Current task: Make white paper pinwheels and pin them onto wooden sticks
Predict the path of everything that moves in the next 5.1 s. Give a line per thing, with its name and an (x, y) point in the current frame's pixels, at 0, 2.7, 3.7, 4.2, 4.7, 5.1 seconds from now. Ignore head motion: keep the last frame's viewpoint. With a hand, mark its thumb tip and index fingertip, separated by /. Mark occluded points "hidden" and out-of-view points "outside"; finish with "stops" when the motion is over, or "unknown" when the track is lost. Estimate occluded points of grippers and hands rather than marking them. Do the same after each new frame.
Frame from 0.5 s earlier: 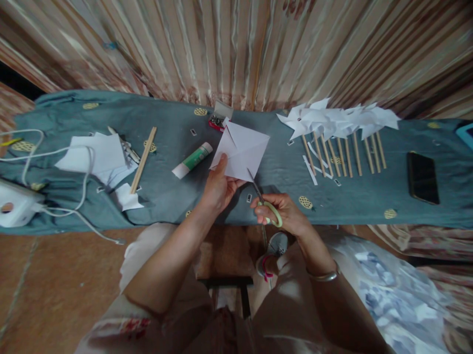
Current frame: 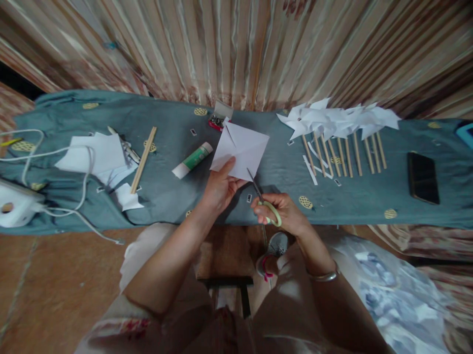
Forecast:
white paper square with diagonal slits: (239, 151) (250, 158) hidden hidden (243, 158) (253, 166)
scissors with light green handles: (264, 201) (265, 199) (264, 198) (264, 198) (284, 208) (309, 190)
left hand: (237, 158)/(238, 154) (252, 176)/(238, 183) unknown
right hand: (252, 211)/(254, 213) (252, 210)/(256, 211) (251, 207)/(257, 211) (250, 208)/(256, 210) (273, 223)/(274, 216) (295, 198)/(304, 186)

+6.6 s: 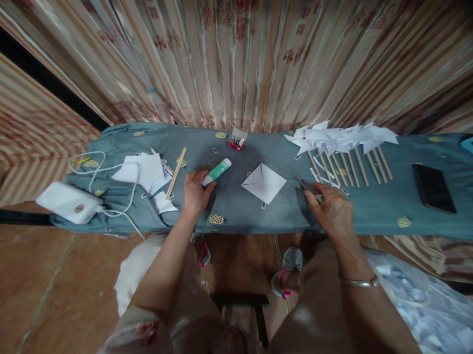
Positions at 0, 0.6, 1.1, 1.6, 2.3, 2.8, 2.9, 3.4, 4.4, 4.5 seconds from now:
green and white glue stick: (217, 171) (259, 196) (268, 197) (290, 181) (300, 171) (289, 170) (288, 169) (283, 169) (278, 170) (278, 170)
white glue stick cap: (205, 182) (243, 208) (245, 210) (219, 179) (223, 176) stops
left hand: (213, 183)/(209, 174) (253, 201)/(253, 204) (254, 204)/(253, 208) (222, 182)/(227, 175) (266, 203)/(269, 188) (266, 208)/(269, 192) stops
right hand: (308, 192)/(310, 185) (267, 201)/(263, 193) (265, 199)/(264, 198) (297, 170)/(292, 180) (292, 168)/(293, 175) (272, 176)/(279, 177) (272, 176)/(278, 176) (266, 176)/(274, 175) (261, 178)/(269, 178) (261, 179)/(269, 180)

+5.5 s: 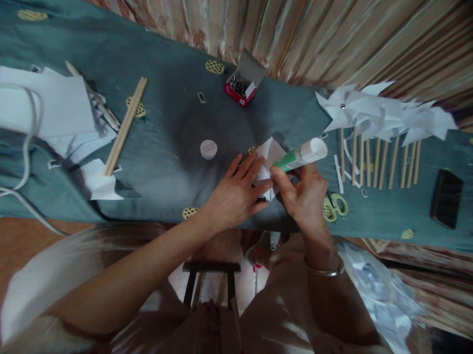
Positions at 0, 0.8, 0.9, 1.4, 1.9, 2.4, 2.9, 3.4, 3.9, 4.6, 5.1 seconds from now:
green and white glue stick: (299, 156) (304, 153) (304, 152) (298, 151) (297, 155) (302, 154) (303, 150) (296, 151) (301, 154) (335, 148) (317, 150)
white glue stick cap: (208, 149) (208, 149) (208, 149) (208, 149) (208, 149) (208, 149) (208, 149) (208, 149) (208, 149) (208, 149) (244, 157)
left hand: (264, 204)/(271, 183) (264, 205)/(272, 182) (264, 205)/(272, 183) (264, 204)/(270, 184) (264, 205)/(269, 183) (264, 205)/(272, 183) (265, 205)/(272, 183) (265, 205)/(271, 183) (264, 204)/(273, 181) (231, 161)/(234, 131) (256, 165)/(243, 149)
right hand: (272, 168)/(282, 167) (277, 162)/(285, 162) (276, 161)/(285, 161) (272, 161)/(280, 160) (271, 165)/(279, 166) (274, 166)/(284, 165) (275, 161)/(284, 159) (271, 162)/(279, 161) (275, 164)/(283, 163) (339, 140)/(330, 148) (326, 146)/(306, 152)

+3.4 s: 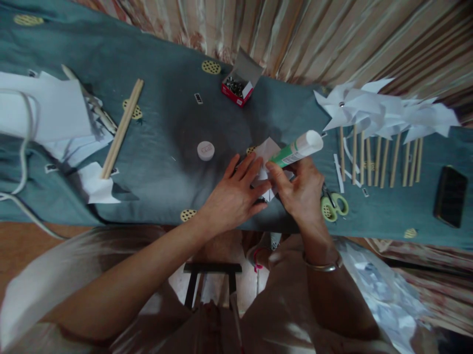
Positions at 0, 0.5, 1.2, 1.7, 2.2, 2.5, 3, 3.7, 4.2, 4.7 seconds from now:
green and white glue stick: (295, 151) (299, 154) (331, 147) (311, 150) (299, 153) (298, 153) (291, 157) (266, 158) (214, 131) (211, 132)
white glue stick cap: (205, 150) (205, 150) (205, 150) (240, 158) (253, 160) (253, 161) (251, 161) (232, 165) (206, 152) (183, 141)
left hand: (264, 206)/(270, 184) (263, 205)/(272, 182) (228, 162)/(231, 132) (253, 167)/(241, 150) (269, 171)/(256, 155) (269, 172)/(256, 156) (268, 174)/(256, 156) (257, 171)/(250, 155) (223, 156)/(221, 128) (255, 189)/(258, 186)
right hand: (269, 163)/(277, 162) (274, 165)/(282, 164) (338, 140)/(329, 147) (324, 146)/(305, 152) (306, 152)/(293, 156) (301, 154)/(289, 156) (292, 159)/(282, 159) (265, 164)/(261, 160) (295, 171)/(286, 167) (288, 188)/(276, 181)

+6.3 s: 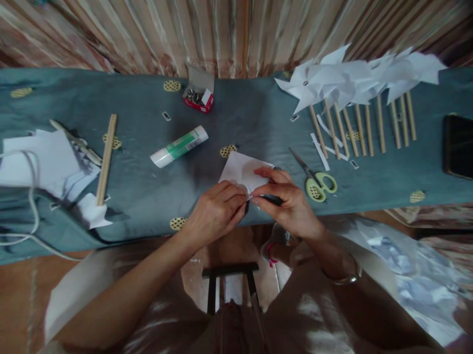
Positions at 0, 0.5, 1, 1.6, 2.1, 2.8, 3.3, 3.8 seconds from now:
left hand: (247, 203)/(247, 203) (242, 204)/(248, 198) (241, 199)/(247, 196) (241, 197)/(246, 194) (239, 199)/(245, 194) (240, 198)/(244, 195) (236, 196)/(240, 191) (223, 188)/(230, 180)
right hand: (253, 199)/(250, 198) (252, 191)/(250, 194) (249, 190)/(250, 193) (253, 188)/(248, 188) (255, 192)/(241, 185) (260, 193)/(244, 182) (271, 172)/(265, 156) (270, 177)/(262, 167)

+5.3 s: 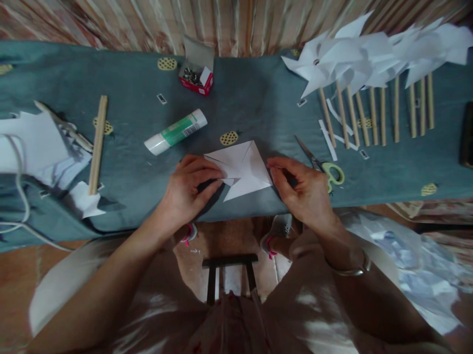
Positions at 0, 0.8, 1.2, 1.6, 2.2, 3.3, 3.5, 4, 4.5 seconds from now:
left hand: (222, 181)/(225, 180) (227, 172)/(225, 177) (227, 171)/(223, 176) (228, 172)/(224, 176) (228, 172)/(223, 176) (234, 188)/(236, 181) (234, 191)/(236, 180) (241, 200)/(239, 171) (238, 197)/(238, 198)
right hand: (275, 171)/(265, 165) (253, 192)/(243, 192) (253, 192)/(244, 190) (253, 189)/(238, 181) (250, 185)/(231, 171) (267, 174)/(252, 157) (268, 176)/(255, 160) (265, 179)/(255, 166) (268, 185)/(252, 179)

